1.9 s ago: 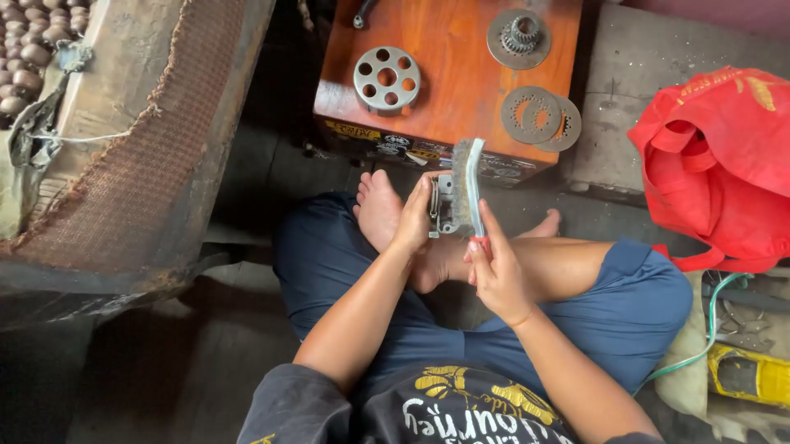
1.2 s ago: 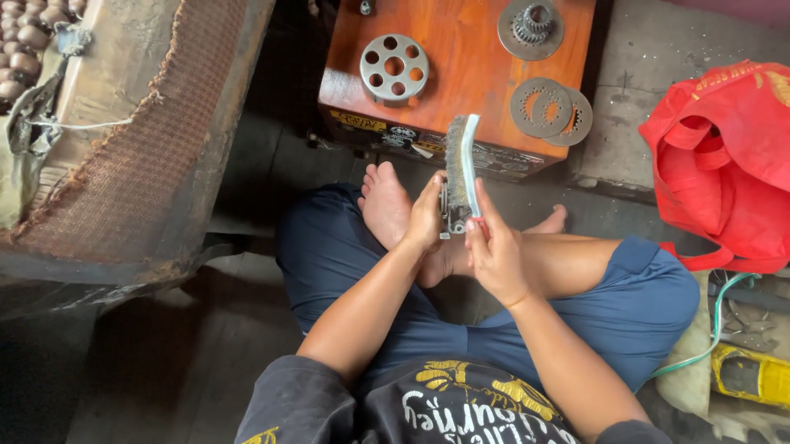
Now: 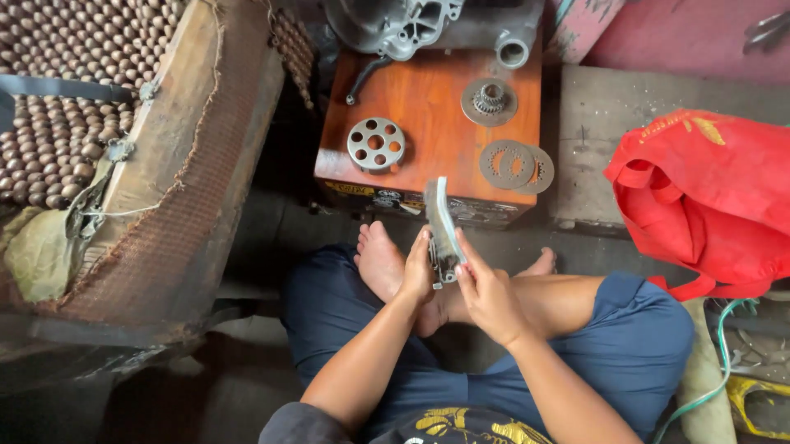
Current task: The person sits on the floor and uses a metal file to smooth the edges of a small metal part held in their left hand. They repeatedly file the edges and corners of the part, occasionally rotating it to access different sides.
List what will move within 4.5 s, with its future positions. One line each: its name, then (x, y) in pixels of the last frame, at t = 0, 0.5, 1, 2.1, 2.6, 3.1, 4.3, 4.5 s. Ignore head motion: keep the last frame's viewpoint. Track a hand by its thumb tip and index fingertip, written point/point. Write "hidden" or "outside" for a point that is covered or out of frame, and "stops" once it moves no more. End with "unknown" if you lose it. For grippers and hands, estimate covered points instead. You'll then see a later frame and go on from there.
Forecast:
wire brush with red handle: (444, 229) (444, 253) (441, 228) (438, 245) (448, 229) (444, 248) (446, 256) (437, 223)
left hand: (432, 227)/(435, 219) (419, 222)/(398, 231) (424, 224)/(425, 219) (419, 224)/(425, 219) (430, 231)/(441, 228) (421, 229)/(431, 222) (418, 224)/(428, 218) (422, 233)/(439, 229)
right hand: (462, 272)/(457, 230) (465, 295)/(457, 252) (460, 270)/(452, 227) (459, 288)/(451, 244) (460, 271)/(457, 227) (465, 291)/(456, 247) (470, 305)/(455, 260) (453, 268)/(449, 225)

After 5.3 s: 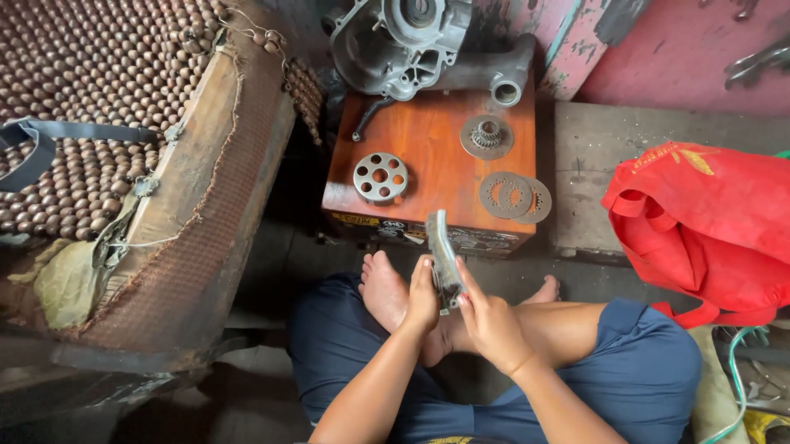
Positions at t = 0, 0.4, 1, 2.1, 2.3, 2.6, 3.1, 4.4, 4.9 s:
wire brush with red handle: (443, 257) (443, 274) (471, 233) (448, 262) (496, 242) (532, 257) (504, 261) (496, 263) (493, 264)
small gray metal housing part: (443, 286) (435, 285) (457, 298) (459, 302) (452, 276) (450, 263) (464, 283) (453, 288) (453, 289)
left hand: (425, 263)/(443, 267) (425, 261)/(441, 258) (443, 272)/(460, 277) (458, 274)/(464, 280) (442, 255)/(452, 260) (429, 242)/(445, 238) (464, 273)/(460, 249) (454, 279)/(454, 258) (453, 279)/(463, 265)
right hand: (463, 300)/(460, 259) (464, 315)/(456, 270) (476, 275)/(488, 239) (465, 287)/(468, 277) (484, 278)/(492, 273) (491, 290)/(496, 289) (481, 291)/(477, 295) (454, 316)/(470, 291) (453, 317)/(469, 292)

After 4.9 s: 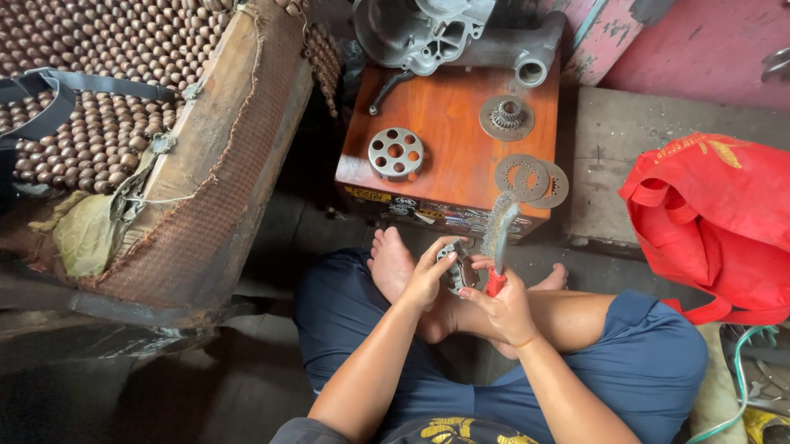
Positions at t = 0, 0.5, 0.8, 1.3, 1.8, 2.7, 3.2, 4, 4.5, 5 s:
wire brush with red handle: (499, 244) (487, 253) (488, 249) (493, 247) (502, 239) (497, 226) (476, 250) (462, 247) (462, 252) (463, 257)
small gray metal housing part: (457, 268) (455, 265) (456, 264) (457, 263) (452, 266) (450, 254) (446, 243) stops
left hand: (457, 257)/(469, 244) (450, 258)/(464, 239) (450, 260)/(462, 237) (456, 259)/(464, 236) (458, 255)/(463, 243) (424, 235)/(444, 234) (427, 225)/(437, 228) (443, 228)/(446, 235) (437, 231)/(442, 231) (433, 232)/(444, 230)
right hand: (455, 295)/(472, 271) (449, 292)/(471, 270) (450, 289)/(473, 268) (452, 286)/(473, 267) (457, 286)/(473, 267) (492, 270)/(493, 259) (487, 289)/(487, 256) (480, 293)/(472, 257) (480, 303)/(476, 265) (480, 302)/(476, 264)

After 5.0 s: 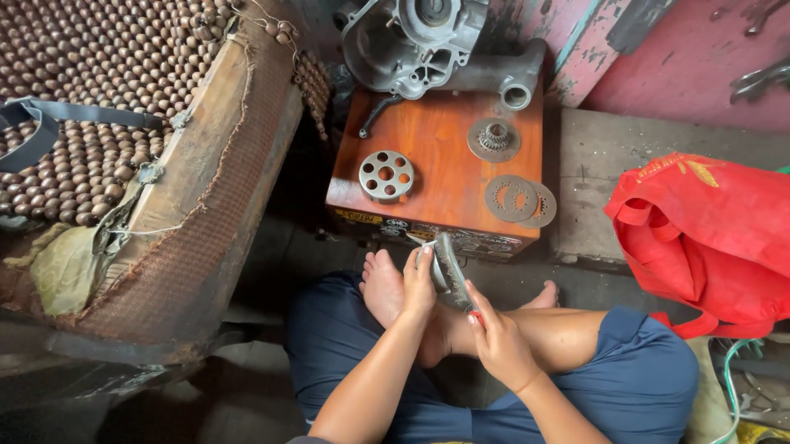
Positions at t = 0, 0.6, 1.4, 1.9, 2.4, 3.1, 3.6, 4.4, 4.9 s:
left hand: (425, 251)/(435, 249) (425, 253)/(439, 251) (436, 255)/(432, 246) (442, 258)/(439, 250) (449, 265)/(439, 252) (446, 262)/(435, 249) (453, 267)/(443, 254) (445, 260)/(434, 250) (449, 261)/(439, 252)

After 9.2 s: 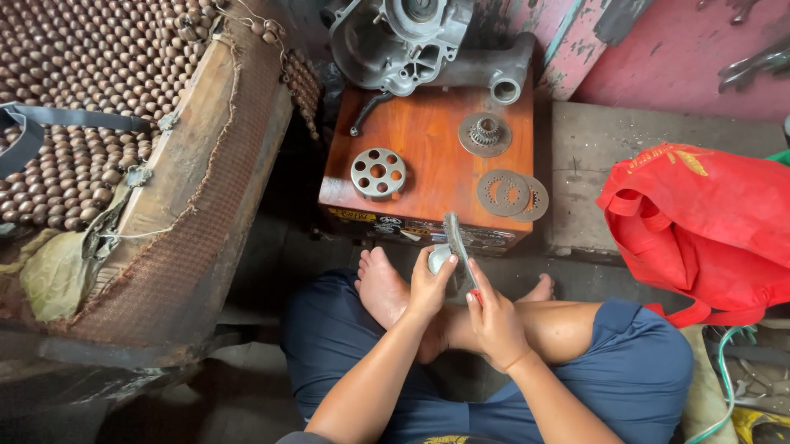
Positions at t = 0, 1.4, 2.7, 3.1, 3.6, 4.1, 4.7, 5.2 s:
wire brush with red handle: (460, 253) (462, 255) (459, 263) (460, 264) (459, 263) (459, 252) (456, 268) (456, 251)
right hand: (472, 300)/(473, 262) (475, 298)/(472, 264) (474, 310)/(472, 270) (475, 314)/(473, 274) (472, 311)/(472, 271) (470, 300)/(471, 261) (470, 316)/(468, 277) (468, 300)/(467, 261)

